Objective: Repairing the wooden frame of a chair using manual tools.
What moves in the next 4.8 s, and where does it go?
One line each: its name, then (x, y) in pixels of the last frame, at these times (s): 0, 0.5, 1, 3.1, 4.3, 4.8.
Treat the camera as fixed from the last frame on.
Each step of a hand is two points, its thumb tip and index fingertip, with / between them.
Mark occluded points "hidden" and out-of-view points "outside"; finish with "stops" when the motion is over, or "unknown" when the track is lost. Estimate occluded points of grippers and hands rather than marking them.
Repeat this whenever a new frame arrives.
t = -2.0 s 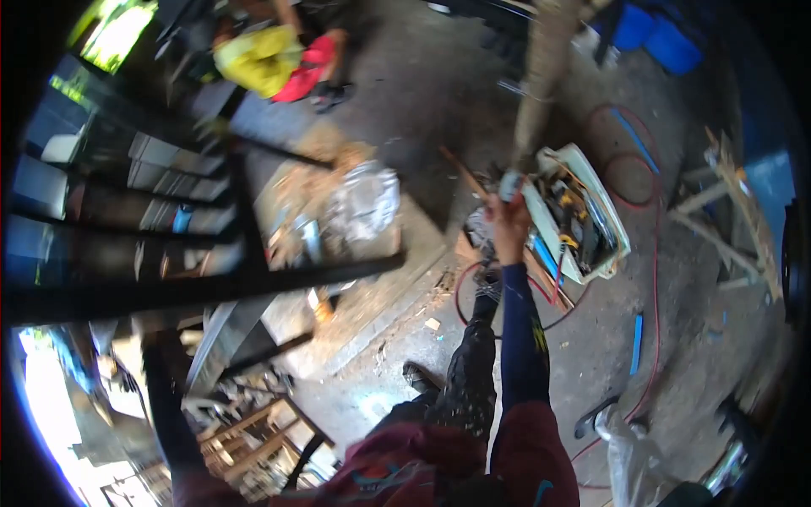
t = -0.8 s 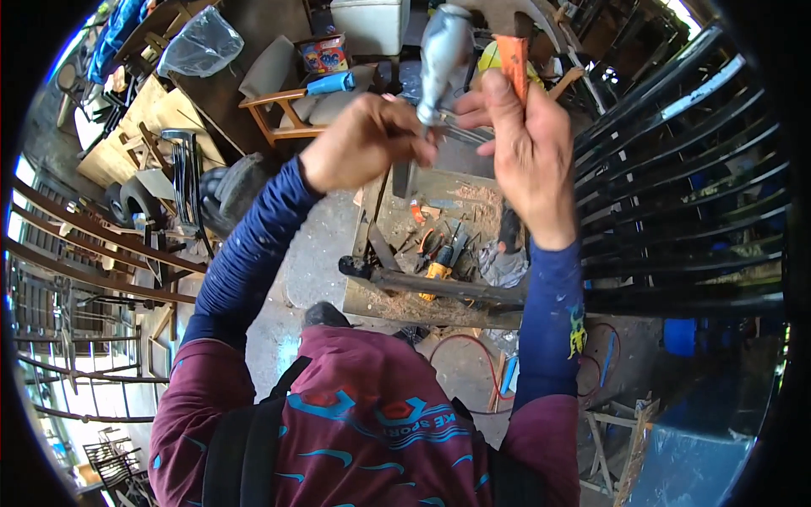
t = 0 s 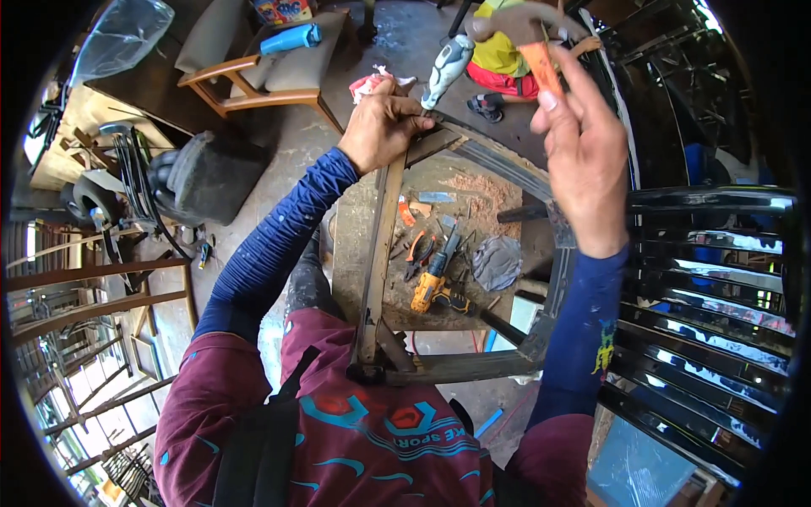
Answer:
black wooden slat-back chair: (564, 247) (564, 247) (564, 247) (564, 247) (564, 247) (577, 290)
orange-handled claw hammer: (542, 70) (591, 44) (635, 63) (650, 71) (593, 99) (494, 147)
pale blue-handled screwdriver: (435, 91) (440, 47) (460, 64) (480, 81) (465, 81) (464, 73)
pink and white rag: (375, 87) (384, 46) (413, 48) (428, 52) (414, 60) hidden
left hand: (430, 126)/(423, 116) (451, 71)/(439, 80) (470, 89)/(469, 91) (486, 107)/(479, 102) (477, 101)/(456, 105) (522, 33)/(493, 8)
right hand: (548, 88)/(541, 61) (600, 63)/(594, 26) (642, 97)/(647, 42) (706, 87)/(711, 71) (585, 120)/(595, 85) (490, 152)/(504, 154)

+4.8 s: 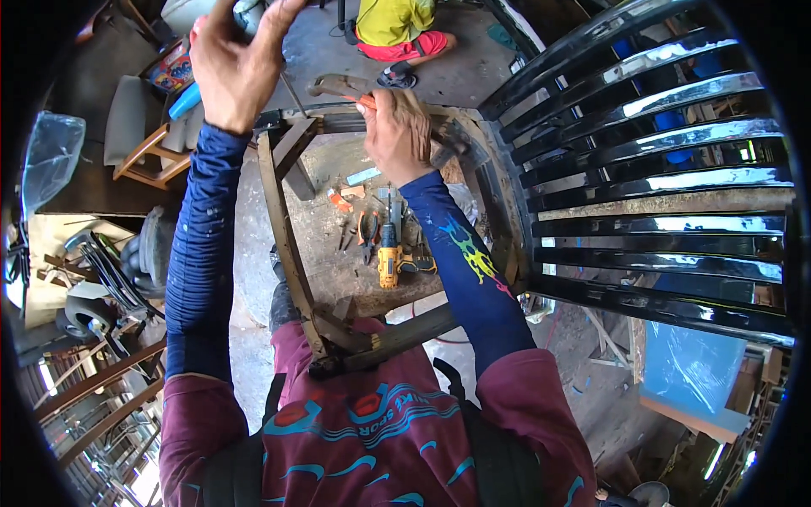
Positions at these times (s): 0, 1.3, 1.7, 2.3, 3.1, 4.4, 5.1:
black wooden slat-back chair: (504, 196) (501, 185) (497, 184) (454, 171) (463, 156) (500, 192) (494, 184)
orange-handled claw hammer: (365, 101) (369, 101) (360, 99) (307, 75) (265, 113) (348, 243) (316, 196)
pale blue-handled screwdriver: (272, 57) (304, 92) (179, 95) hidden hidden (231, 268) (227, 302)
pink and white rag: hidden hidden hidden (247, 213) (259, 220) (251, 234) (245, 260)
left hand: outside outside (134, 8)/outside (310, 201)/(287, 208) (306, 205)/(292, 222) (239, 190)/(248, 215) (299, 218)/(288, 220)
right hand: (363, 108)/(378, 103) (372, 107)/(383, 108) (370, 111)/(379, 108) (324, 81)/(330, 88) (291, 82)/(285, 81) (352, 242)/(357, 238) (334, 195)/(340, 187)

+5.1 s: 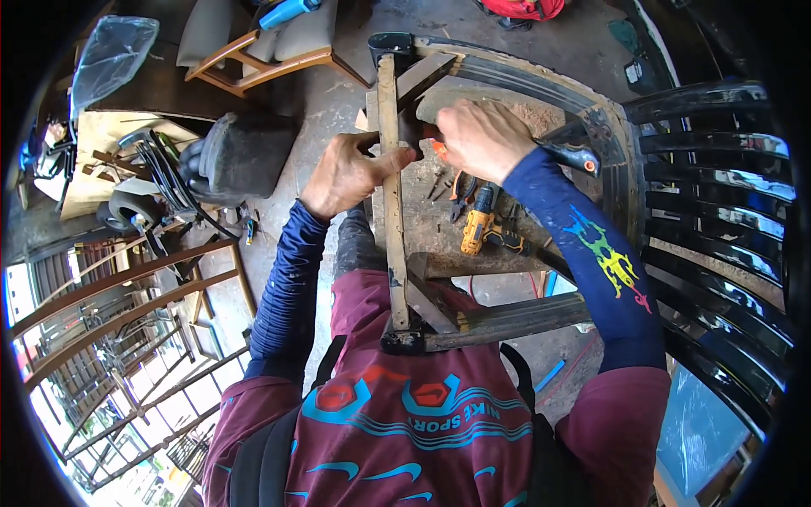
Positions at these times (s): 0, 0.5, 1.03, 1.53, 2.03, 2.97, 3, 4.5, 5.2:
orange-handled claw hammer: (437, 137) (426, 200) (441, 187) stops
pale blue-handled screwdriver: (299, 230) (291, 254) (292, 265) (280, 274) (315, 203) (426, 218) stops
pink and white rag: (332, 187) (321, 205) (312, 233) (296, 241) (336, 176) hidden hidden hidden hidden
left hand: (414, 156)/(394, 155) (321, 167)/(326, 176) (300, 196)/(311, 205) (279, 202)/(292, 205) (284, 152)/(312, 150) (370, 183)/(377, 178) (380, 178)/(380, 168) (412, 178)/(400, 153) (409, 177)/(399, 161)
right hand: (452, 142)/(459, 135) (425, 191)/(428, 184) (419, 103)/(407, 111) (438, 113)/(435, 122) (394, 195)/(394, 169) (443, 179)/(446, 177) (450, 160)/(454, 159) (488, 161)/(488, 157) (515, 221)/(522, 226)

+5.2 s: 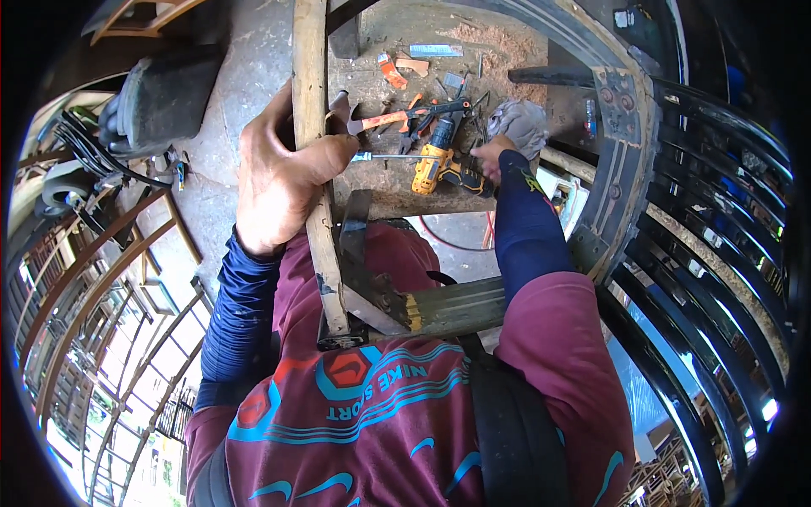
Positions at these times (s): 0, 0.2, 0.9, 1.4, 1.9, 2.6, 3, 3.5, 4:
black wooden slat-back chair: (626, 158) (628, 158) (621, 144) (620, 153) (622, 171) (613, 212) (617, 202) (619, 194) (616, 201)
metal hex key: (480, 65) (480, 65) (480, 65) (473, 64) (500, 259) (447, 342) (451, 355) (442, 360) (424, 344)
left hand: (346, 148)/(331, 118) (351, 147)/(333, 112) (343, 150)/(328, 121) (342, 151)/(336, 128) (328, 143)/(320, 129) (319, 249)/(321, 229) (330, 286)/(320, 222) (347, 350)/(312, 231) (342, 349)/(310, 231)
right hand: (471, 150)/(479, 156) (473, 157)/(480, 157) (489, 97)/(490, 98) (474, 67)/(480, 67) (450, 118)/(441, 78) (393, 239)/(388, 243) (403, 245)/(398, 244) (410, 265)/(420, 274) (413, 251)/(396, 250)

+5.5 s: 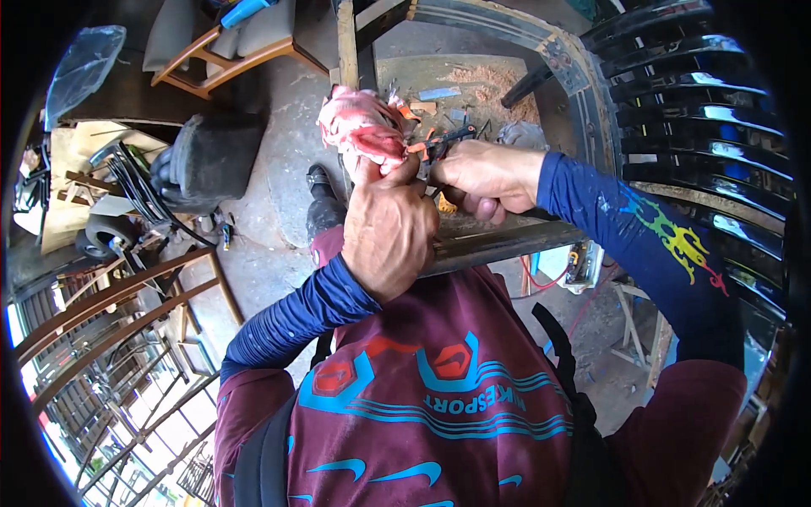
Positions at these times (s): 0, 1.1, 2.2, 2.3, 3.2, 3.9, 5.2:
black wooden slat-back chair: (596, 120) (608, 141) (596, 129) (595, 129) (588, 123) (544, 76) (553, 65)
orange and black pliers: (438, 152) (438, 152) (434, 145) (452, 145) (586, 266) (498, 167) (518, 153)
pink and white rag: (365, 127) (359, 129) (351, 129) (347, 131) (361, 127) (427, 128) (422, 122)
metal hex key: hidden hidden (439, 191) (439, 191) (439, 191) (436, 181) (428, 172)
left hand: (423, 225)/(413, 221) (422, 217)/(415, 217) (415, 217)/(408, 217) (412, 218)/(405, 218) (429, 222)/(411, 218) (450, 239)/(432, 242) (447, 218)/(435, 232)
right hand: (436, 185)/(451, 193) (484, 251)/(478, 249) (438, 145)/(441, 138) (452, 150)/(454, 144) (612, 293)/(581, 237) (544, 156)/(515, 175) (566, 145)/(534, 170)

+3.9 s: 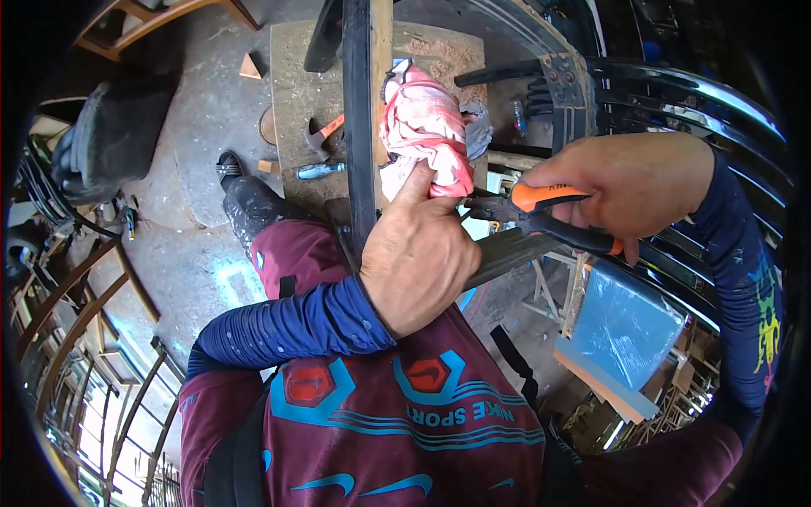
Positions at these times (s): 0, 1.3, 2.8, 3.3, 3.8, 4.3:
black wooden slat-back chair: (570, 114) (586, 111) (588, 163) (590, 157) (596, 152) (590, 137)
orange and black pliers: (532, 210) (567, 212) (571, 248) (650, 300) (610, 274) (554, 223)
pink and white rag: (424, 129) (427, 125) (392, 121) (384, 120) (402, 121) (402, 128)
metal hex key: (466, 213) (478, 215) (450, 211) (433, 207) (439, 201) (447, 196)
left hand: (444, 255)/(426, 258) (448, 236)/(431, 249) (419, 244)/(409, 238) (411, 235)/(397, 238) (411, 219)/(391, 210) (428, 230)/(409, 213)
right hand: (584, 218)/(543, 218) (607, 218)/(560, 218) (539, 232)/(516, 198) (590, 256)/(565, 196) (547, 189)/(501, 172) (552, 183)/(502, 171)

